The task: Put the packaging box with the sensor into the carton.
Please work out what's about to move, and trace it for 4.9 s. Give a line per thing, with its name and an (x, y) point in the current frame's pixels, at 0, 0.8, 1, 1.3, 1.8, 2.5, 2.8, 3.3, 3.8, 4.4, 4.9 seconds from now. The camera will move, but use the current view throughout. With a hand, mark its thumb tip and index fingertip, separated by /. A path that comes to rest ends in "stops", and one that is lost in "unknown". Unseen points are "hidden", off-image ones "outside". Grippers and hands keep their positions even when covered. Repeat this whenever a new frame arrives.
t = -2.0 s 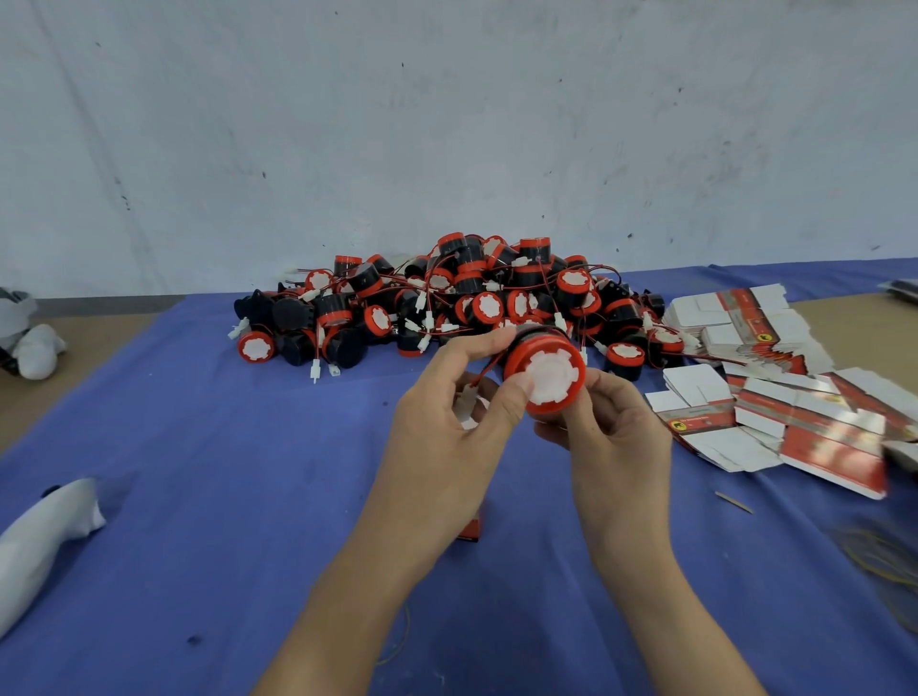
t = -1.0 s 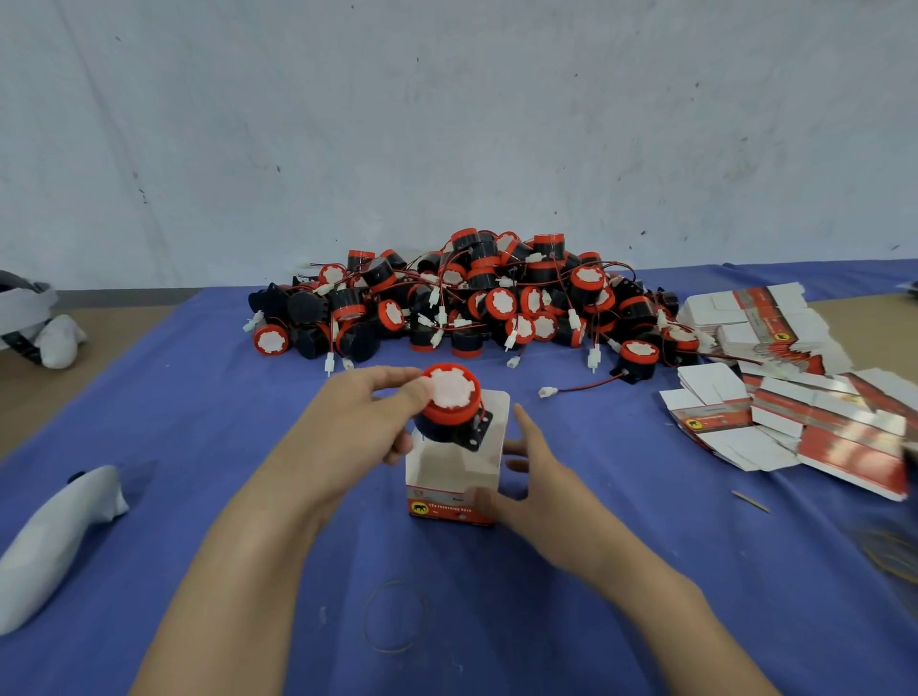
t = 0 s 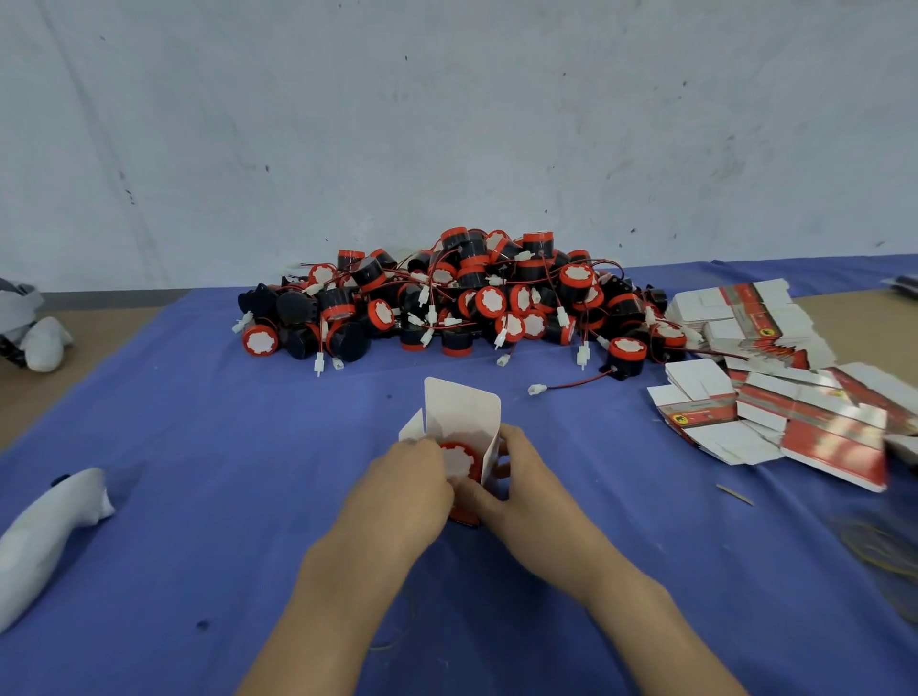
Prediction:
round red and black sensor with wire: (459, 465) (493, 459) (488, 460) (481, 462) (487, 463) (489, 466) (489, 467) (502, 465) (500, 467) (498, 470) (492, 474)
small red and white packaging box: (459, 481) (487, 483) (490, 486) (481, 482) (485, 484) (488, 487) (489, 488) (499, 485) (502, 465) (496, 491) (486, 489)
left hand: (413, 472)/(425, 464) (473, 408)/(490, 386) (485, 394)/(498, 385) (452, 400)/(451, 405) (476, 394)/(489, 402) (456, 439)/(467, 441) (450, 443)/(476, 425) (473, 451)/(483, 450) (489, 460)/(494, 435) (462, 448)/(494, 428) (429, 415)/(458, 406)
right hand: (446, 466)/(462, 435) (496, 447)/(502, 442) (493, 444)/(504, 441) (492, 449)/(502, 440) (509, 449)/(507, 446) (518, 446)/(512, 461) (521, 462)/(510, 452) (526, 470)/(507, 460) (515, 459)/(508, 463) (529, 470)/(500, 452) (513, 442)/(502, 439)

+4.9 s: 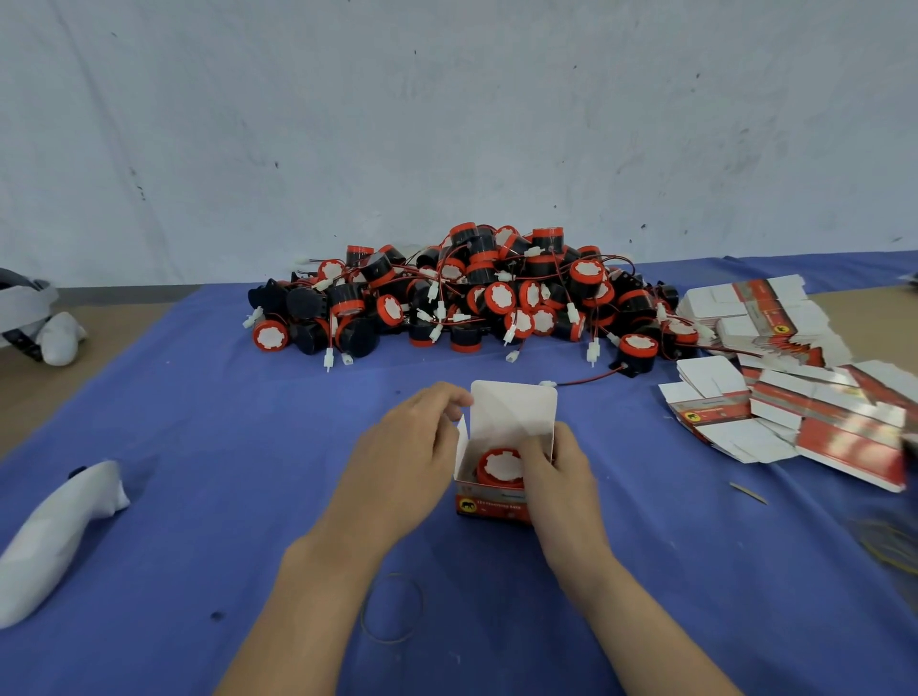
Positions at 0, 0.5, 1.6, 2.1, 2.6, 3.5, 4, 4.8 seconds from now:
left hand: (439, 410)/(469, 402) (452, 416)/(472, 424) (471, 455)/(484, 449) (487, 453)/(487, 464) (483, 453)/(508, 465) (501, 474)/(501, 467) (495, 489)/(500, 477) (490, 509)/(506, 489)
right hand: (524, 439)/(513, 435) (563, 444)/(552, 418) (528, 441)/(513, 441) (550, 464)/(512, 449) (521, 491)/(501, 450) (526, 473)/(501, 453) (530, 506)/(505, 469) (540, 510)/(509, 474)

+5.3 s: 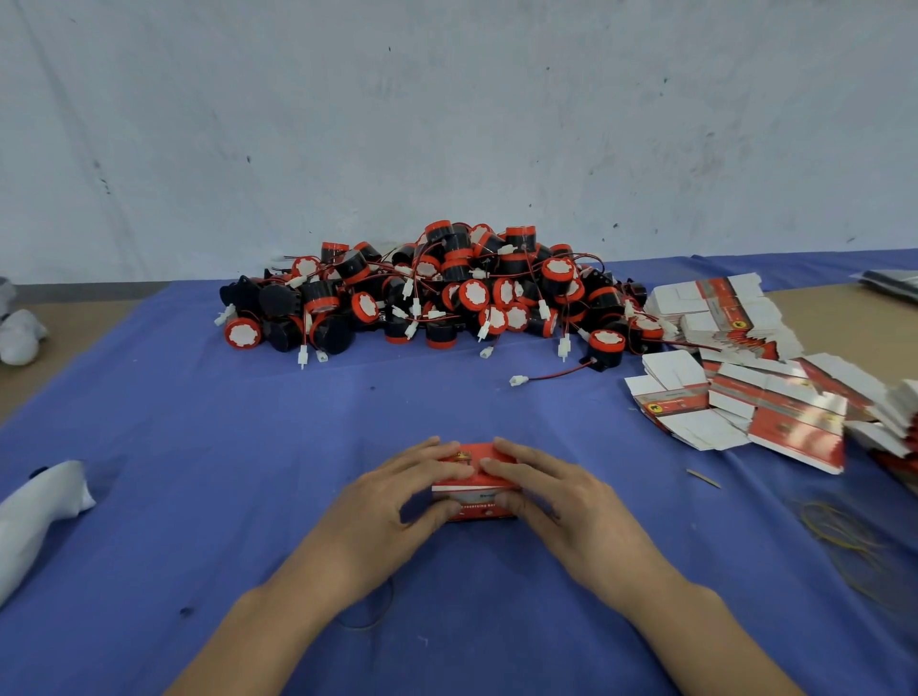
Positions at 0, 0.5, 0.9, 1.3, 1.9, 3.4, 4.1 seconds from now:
small red and white packaging box: (475, 484) (473, 484) (474, 482) (477, 467) (480, 421) (502, 423) (620, 429)
left hand: (457, 505)/(474, 472) (449, 502)/(457, 486) (458, 508)/(458, 483) (457, 444)/(469, 437) (463, 390)/(471, 410) (468, 382)/(494, 402) (579, 397)/(609, 413)
right hand: (501, 498)/(475, 463) (498, 499)/(475, 479) (496, 497)/(474, 486) (501, 449)/(478, 437) (493, 400)/(484, 406) (552, 396)/(507, 404) (671, 396)/(629, 393)

